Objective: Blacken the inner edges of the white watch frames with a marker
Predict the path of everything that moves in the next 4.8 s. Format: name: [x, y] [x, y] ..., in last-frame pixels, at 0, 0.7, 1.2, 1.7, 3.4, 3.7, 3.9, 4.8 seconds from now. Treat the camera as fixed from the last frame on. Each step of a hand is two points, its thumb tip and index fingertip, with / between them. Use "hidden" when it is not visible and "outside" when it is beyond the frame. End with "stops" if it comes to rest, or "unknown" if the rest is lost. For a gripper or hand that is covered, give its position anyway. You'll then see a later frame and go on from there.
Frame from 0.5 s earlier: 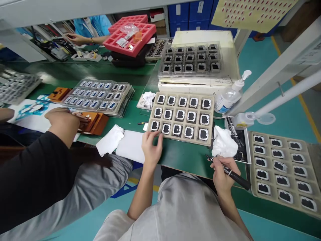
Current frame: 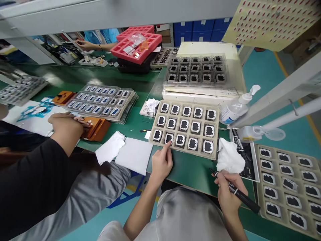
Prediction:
black marker pen: [239, 194] [238, 192] [234, 183] [232, 182] hidden hidden [227, 184] [229, 186]
right hand: [218, 171]/[222, 179] [217, 170]/[221, 175] [215, 167]/[217, 172] [214, 167]/[215, 169] unknown

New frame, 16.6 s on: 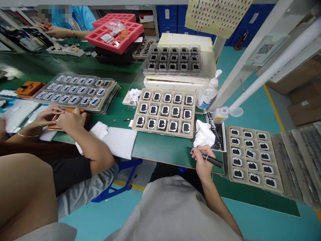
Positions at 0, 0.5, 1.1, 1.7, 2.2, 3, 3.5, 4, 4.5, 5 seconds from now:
black marker pen: [207, 158] [208, 158] [210, 159] [210, 159] [209, 159] [193, 156] [192, 158] stops
white watch frame: [151, 123] [151, 123] [151, 123] [151, 123] [150, 127] [173, 147] stops
right hand: [194, 147]/[196, 153] [193, 147]/[196, 153] [193, 148]/[196, 154] [194, 148]/[198, 154] [194, 147]/[199, 154] [179, 148]/[182, 150] [178, 148]/[181, 150] stops

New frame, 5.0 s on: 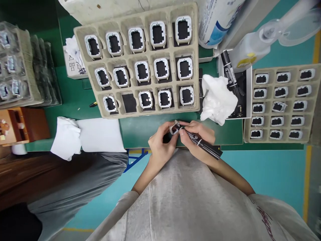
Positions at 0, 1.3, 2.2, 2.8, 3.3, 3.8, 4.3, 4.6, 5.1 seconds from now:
black marker pen: [202, 143] [202, 142] [203, 143] [205, 143] [209, 145] [204, 142] [210, 146] [209, 145] [206, 144]
left hand: [177, 131]/[174, 125] [177, 131]/[174, 124] [177, 131]/[175, 125] [186, 134]/[172, 122] [188, 137]/[173, 122] [184, 132]/[175, 123] [189, 139]/[174, 123] [189, 136]/[174, 124] [183, 133]/[175, 124]
right hand: [179, 130]/[182, 134] [180, 130]/[183, 134] [181, 130]/[183, 135] [182, 130]/[186, 136] [186, 134]/[189, 137] [183, 130]/[186, 134] [188, 136]/[192, 135] [186, 135]/[191, 134] [184, 134]/[188, 134]

